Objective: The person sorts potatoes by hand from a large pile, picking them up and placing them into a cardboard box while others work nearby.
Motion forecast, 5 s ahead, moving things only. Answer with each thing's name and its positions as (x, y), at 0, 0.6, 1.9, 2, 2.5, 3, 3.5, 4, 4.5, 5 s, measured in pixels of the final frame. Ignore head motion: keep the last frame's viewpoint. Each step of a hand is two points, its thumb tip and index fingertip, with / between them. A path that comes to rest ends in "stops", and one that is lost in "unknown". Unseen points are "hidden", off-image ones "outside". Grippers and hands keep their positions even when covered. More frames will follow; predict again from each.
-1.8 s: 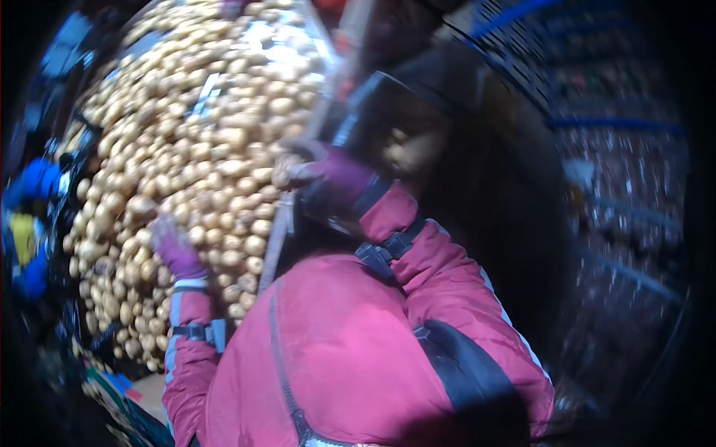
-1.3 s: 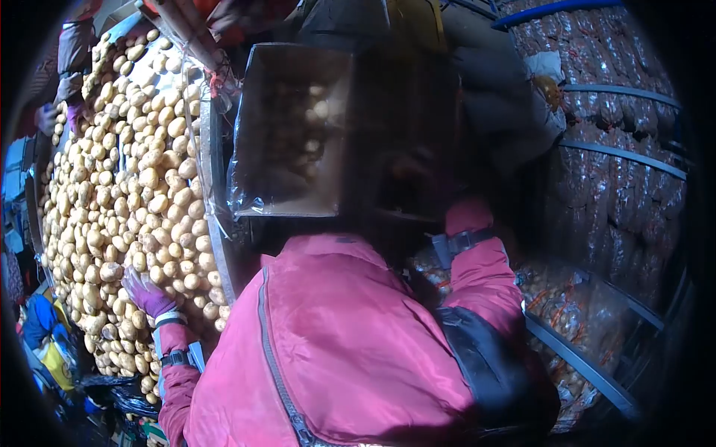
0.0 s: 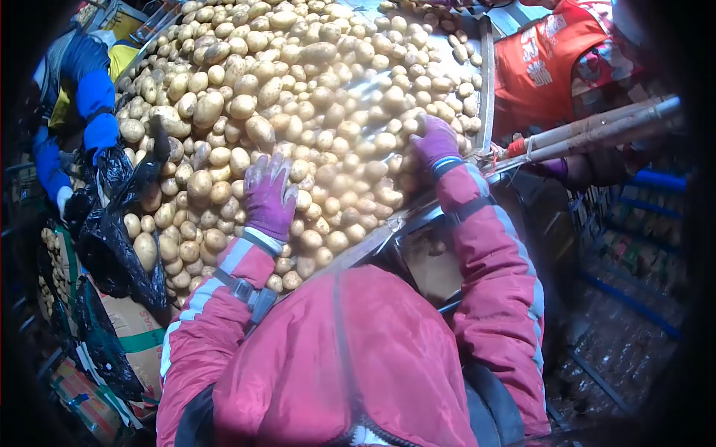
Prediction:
oval yellow potato: hidden hidden (325, 60) (332, 69) (347, 181) (357, 248) hidden hidden hidden hidden
pale yellow potato: hidden hidden (179, 107) (179, 107) (216, 99) (357, 213) hidden hidden hidden hidden
left hand: (294, 187)/(290, 161) (295, 191)/(290, 160) (292, 190)/(287, 162) (277, 180)/(271, 151) (224, 105)/(215, 85) (347, 216)/(344, 179) (410, 232)/(408, 208) (378, 243)/(390, 230) (273, 260)/(277, 244) (211, 196)/(196, 169)
right hand: (415, 133)/(418, 120) (328, 96)/(332, 88) (328, 64)/(329, 56) (333, 83)/(330, 66) (353, 150)/(326, 152) (355, 226)/(341, 218) (500, 297)/(490, 290) (527, 297)/(528, 291) (295, 191)/(292, 162) (273, 149)/(267, 125)

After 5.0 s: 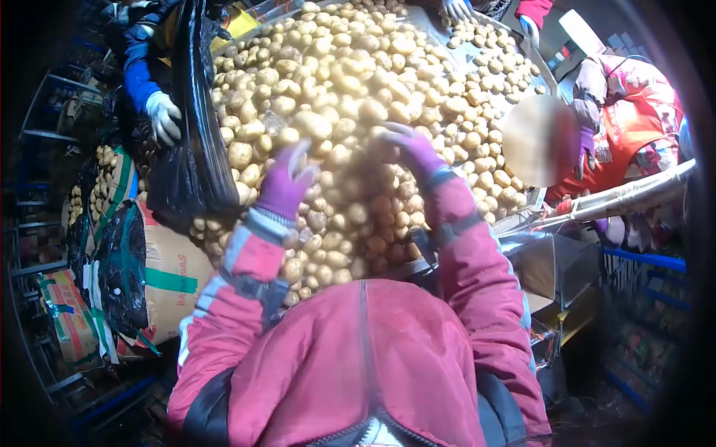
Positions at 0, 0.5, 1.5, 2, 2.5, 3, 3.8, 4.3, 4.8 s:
round tan potato: (386, 145) (423, 213) (511, 352) hidden hidden hidden hidden hidden hidden
long yellow potato: (312, 124) (365, 148) (529, 339) hidden hidden hidden hidden hidden hidden
large oval potato: (238, 211) (238, 211) (238, 211) (238, 211) (238, 211) (238, 211) (262, 237) (309, 228) (362, 218)
left hand: (313, 169)/(306, 142) (361, 129)/(361, 114) (477, 272)/(481, 262) (466, 284)/(470, 271) (356, 280)/(360, 255) (329, 278)/(334, 259) (288, 281)/(286, 260) (283, 294)/(277, 283) (272, 227)/(262, 205)
right hand: (374, 152)/(374, 131) (430, 183)/(410, 172) (531, 345)/(522, 334) (548, 348)/(546, 341) (510, 296)/(507, 286) (464, 314)/(471, 300) (296, 288)/(291, 272) (251, 263)/(248, 248) (369, 198)/(354, 200)

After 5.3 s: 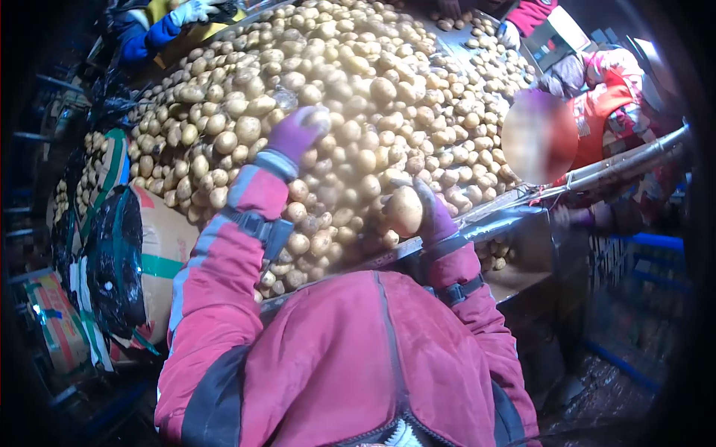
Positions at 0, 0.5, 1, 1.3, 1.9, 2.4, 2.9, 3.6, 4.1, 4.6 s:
large oval potato: (404, 211) (410, 227) (497, 296) (502, 307) (535, 362) hidden hidden hidden hidden hidden
round yellow potato: (318, 121) (399, 189) (511, 261) (521, 277) (549, 349) hidden hidden hidden hidden hidden
small tan potato: hidden hidden hidden hidden hidden hidden (303, 154) (365, 192) (346, 148) (358, 157)
left hand: (324, 121)/(323, 110) (394, 192)/(394, 169) (504, 274)/(509, 251) (515, 285)/(523, 266) (548, 351)/(559, 337) (411, 240)/(416, 230) (302, 170)/(291, 147) (254, 139)/(238, 114) (263, 143)/(249, 116) (273, 131)/(268, 110)
right hand: (418, 182)/(394, 183) (414, 198)/(392, 196) (507, 272)/(489, 262) (514, 286)/(501, 276) (545, 363)/(543, 356) (496, 239)/(488, 227) (366, 193)/(356, 187) (356, 173)/(349, 167) (342, 142)/(336, 135) (304, 123)/(306, 120)

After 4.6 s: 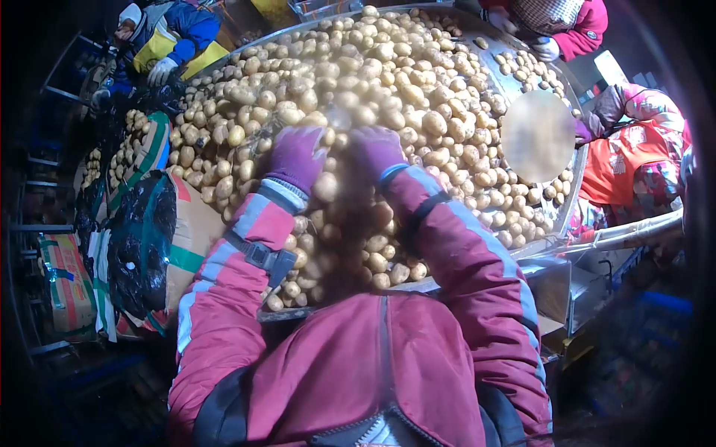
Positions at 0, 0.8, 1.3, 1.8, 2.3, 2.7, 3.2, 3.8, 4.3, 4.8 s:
small tan potato: (403, 191) (419, 208) (490, 296) hidden hidden hidden hidden hidden hidden hidden
dark-spotted potato: hidden (387, 136) (501, 277) (543, 394) hidden hidden hidden hidden hidden hidden
small round potato: hidden hidden hidden hidden hidden hidden (485, 160) (455, 183) (480, 217) (521, 298)
oval yellow potato: hidden hidden hidden hidden hidden hidden hidden (438, 167) (473, 193) (527, 274)
pale oval potato: hidden hidden hidden hidden hidden hidden hidden hidden (434, 105) (491, 247)
left hand: (323, 151)/(321, 128) (399, 143)/(394, 126) (493, 288)/(507, 257) (501, 325)/(511, 308) (476, 290)/(486, 273) (382, 185)/(383, 171) (446, 137)/(455, 125) (400, 126)/(401, 114) (439, 94)/(438, 88) (498, 230)/(499, 240)
right hand: (354, 146)/(357, 144) (430, 191)/(410, 188) (510, 275)/(496, 265) (554, 396)/(557, 391) (508, 261)/(504, 248) (457, 131)/(466, 120) (486, 151)/(480, 147) (455, 153)/(436, 155) (490, 188)/(470, 189) (543, 281)/(530, 269)

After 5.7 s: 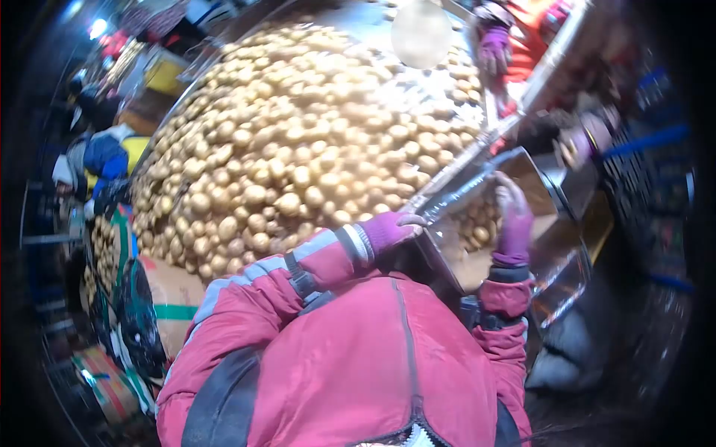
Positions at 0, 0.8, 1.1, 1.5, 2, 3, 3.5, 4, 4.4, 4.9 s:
small yellow potato: hidden hidden hidden (269, 152) (256, 150) (403, 212) hidden hidden hidden hidden
small tan potato: hidden hidden hidden hidden (305, 200) (416, 233) hidden hidden hidden hidden
small oblong potato: hidden hidden hidden hidden hidden hidden (371, 143) (261, 203) hidden hidden
left hand: (407, 234)/(420, 223) (274, 183)/(252, 153) (307, 138)/(280, 109) (271, 160)/(268, 149) (244, 141)/(264, 137) (380, 195)/(379, 178) (369, 143)/(375, 130) (260, 189)/(270, 189) (310, 161)/(310, 152) (262, 162)/(272, 154)
right hand: (503, 191)/(499, 176) (301, 171)/(293, 166) (327, 156)/(318, 145) (380, 148)/(379, 132) (310, 192)/(308, 175) (412, 202)/(397, 200) (461, 193)/(459, 178) (333, 171)/(330, 165) (363, 128)/(360, 122) (349, 181)/(341, 171)

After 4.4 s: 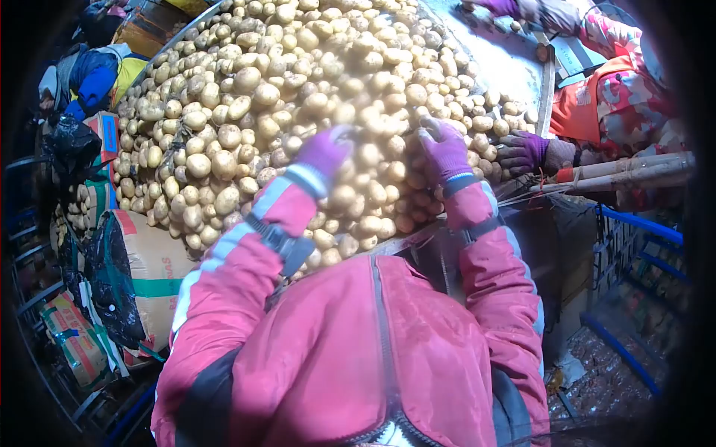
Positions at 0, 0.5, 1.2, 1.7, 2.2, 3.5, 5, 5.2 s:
small yellow potato: hidden hidden (323, 209) (353, 251) (356, 260) (498, 279) hidden hidden
small oval potato: hidden hidden hidden hidden (231, 199) (507, 263) hidden hidden
oval tan potato: hidden hidden hidden hidden hidden (273, 161) (487, 306) (508, 332)
left hand: (347, 148)/(349, 135) (296, 144)/(307, 133) (346, 192)/(353, 178) (340, 236)/(345, 212) (235, 206)/(224, 185) (276, 176)/(259, 144) (496, 305)/(495, 291) (495, 329)/(503, 316)
right hand: (422, 135)/(421, 125) (388, 188)/(383, 175) (411, 212)/(405, 200) (354, 228)/(331, 232) (348, 250)/(334, 237) (514, 262)/(506, 255) (496, 304)/(494, 280) (521, 333)/(518, 321)

